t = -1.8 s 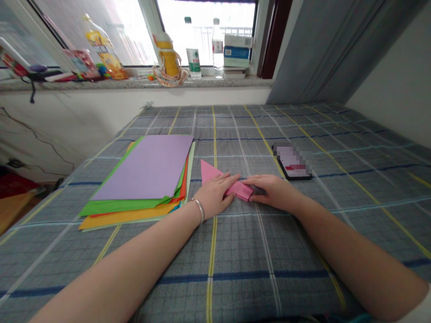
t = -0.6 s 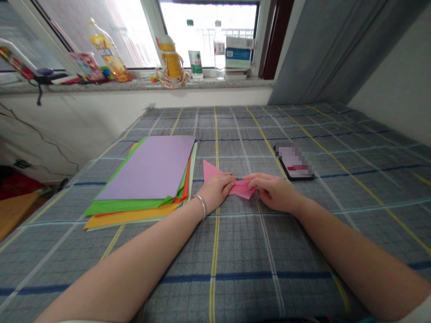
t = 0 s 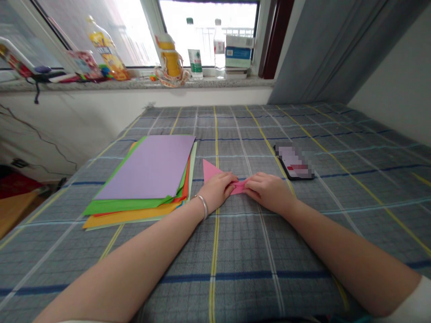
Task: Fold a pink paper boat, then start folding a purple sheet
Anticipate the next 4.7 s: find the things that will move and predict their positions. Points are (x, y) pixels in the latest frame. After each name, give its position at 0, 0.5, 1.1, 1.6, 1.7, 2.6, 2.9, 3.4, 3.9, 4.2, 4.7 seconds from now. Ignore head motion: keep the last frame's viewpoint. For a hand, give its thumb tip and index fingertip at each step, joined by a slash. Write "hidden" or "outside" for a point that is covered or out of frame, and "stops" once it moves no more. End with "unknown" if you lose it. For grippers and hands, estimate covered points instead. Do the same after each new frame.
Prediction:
left hand: (234, 185)/(239, 183) (234, 188)/(239, 182) (235, 190)/(240, 187) (238, 190)/(238, 182) (238, 190)/(239, 181) (239, 190)/(240, 185) (238, 190)/(244, 187) (232, 197)/(246, 193) (233, 197)/(242, 195) (230, 197)/(238, 197) (228, 193)/(232, 197)
right hand: (244, 191)/(246, 191) (244, 186)/(246, 180) (243, 185)/(245, 184) (245, 184)/(245, 182) (244, 184)/(245, 182) (248, 189)/(245, 181) (254, 191)/(247, 184) (247, 188)/(248, 189) (246, 189)/(249, 182) (253, 189)/(253, 184) (257, 188)/(253, 186)

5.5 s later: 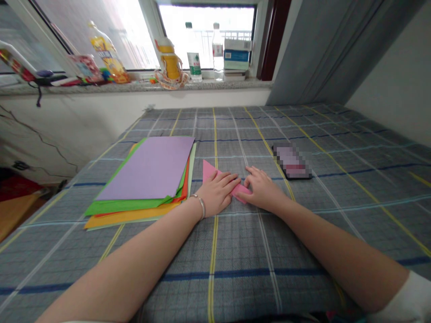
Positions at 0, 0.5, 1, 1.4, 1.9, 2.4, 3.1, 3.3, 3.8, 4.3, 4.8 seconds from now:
folded pink paper: (233, 187) (230, 182) (227, 171) (237, 177) (243, 175) (249, 175) stops
left hand: (232, 195)/(241, 182) (232, 192)/(243, 177) (223, 173)/(228, 160) (227, 175)/(227, 172) (235, 191)/(239, 182) (233, 202)/(242, 184) (237, 200)/(241, 186) (236, 201)/(241, 186) (236, 200)/(242, 201) (235, 202)/(242, 204) (225, 202)/(237, 207)
right hand: (237, 194)/(246, 191) (242, 193)/(244, 193) (250, 179)/(252, 181) (247, 190)/(248, 192) (243, 198)/(243, 199) (240, 201)/(242, 202) (237, 197)/(241, 196) (237, 197)/(242, 195) (244, 192)/(241, 190) (248, 190)/(240, 190) (242, 199)/(242, 192)

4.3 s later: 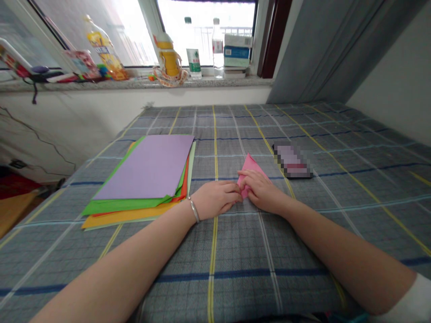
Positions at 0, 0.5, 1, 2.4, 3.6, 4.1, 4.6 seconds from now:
folded pink paper: (249, 172) (250, 173) (247, 176) (250, 179) (246, 166) (247, 165) (240, 170)
left hand: (235, 201)/(242, 203) (225, 202)/(237, 207) (221, 204)/(235, 208) (226, 189)/(232, 185) (249, 178)/(241, 150) (249, 176)/(245, 153) (237, 174)/(242, 151)
right hand: (248, 189)/(240, 190) (242, 198)/(242, 191) (242, 198)/(243, 183) (255, 191)/(254, 164) (245, 166)/(248, 144) (245, 169)/(246, 146) (245, 173)/(238, 153)

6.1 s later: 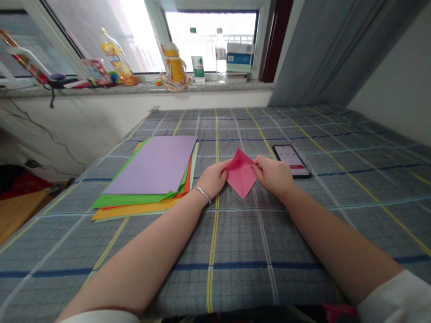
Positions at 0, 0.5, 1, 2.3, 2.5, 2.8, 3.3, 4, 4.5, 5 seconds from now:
folded pink paper: (241, 174) (241, 177) (242, 179) (243, 178) (242, 180) (241, 180) (241, 182) stops
left hand: (226, 171)/(236, 161) (226, 172)/(230, 165) (228, 177)/(234, 167) (228, 175)/(235, 164) (227, 175)/(233, 165) (229, 178)/(237, 167) (227, 183)/(237, 170) (240, 184)/(239, 170) (242, 176)/(242, 165) (242, 176)/(240, 163)
right hand: (253, 165)/(256, 166) (259, 172)/(260, 172) (258, 176)/(256, 176) (258, 171)/(256, 169) (261, 176)/(259, 176) (258, 182)/(250, 180) (256, 184)/(247, 186) (243, 194)/(242, 175) (240, 196)/(239, 168) (238, 189)/(245, 167)

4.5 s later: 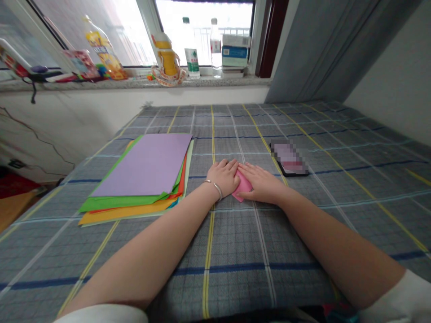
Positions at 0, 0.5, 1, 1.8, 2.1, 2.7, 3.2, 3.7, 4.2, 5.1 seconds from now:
folded pink paper: (242, 183) (240, 182) (239, 181) (239, 180) (238, 176) (237, 168) (234, 171) (234, 172) (238, 160) (238, 173)
left hand: (239, 175)/(239, 163) (239, 175)/(237, 162) (237, 183)/(231, 166) (229, 185)/(223, 174) (226, 173)/(223, 177) (231, 163)/(231, 161) (221, 158)/(220, 161) (204, 148)/(209, 157) (218, 155)/(218, 159) (235, 176)/(233, 177)
right hand: (237, 195)/(236, 167) (235, 189)/(242, 165) (236, 186)/(249, 171) (243, 187)/(257, 180) (247, 173)/(251, 175) (239, 176)/(239, 171) (239, 180)/(237, 178) (241, 179)/(241, 181) (249, 165)/(250, 165) (241, 175)/(240, 178)

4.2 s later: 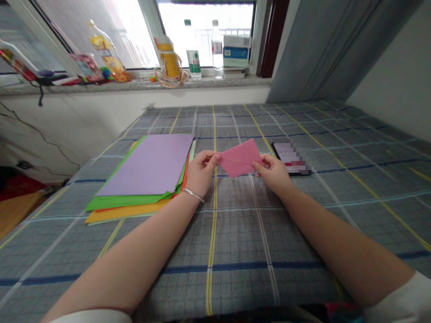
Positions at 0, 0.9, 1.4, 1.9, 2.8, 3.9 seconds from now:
folded pink paper: (240, 160) (240, 172) (241, 171) (243, 170) (242, 169) (239, 167)
left hand: (219, 154)/(220, 159) (237, 176)/(235, 177) (235, 174)/(234, 175) (235, 171)/(233, 173) (229, 164)/(230, 173) (224, 162)/(223, 169)
right hand: (250, 164)/(252, 164) (243, 174)/(241, 177) (249, 172)/(248, 176) (254, 167)/(251, 168) (248, 164)/(251, 162) (240, 177)/(244, 179)

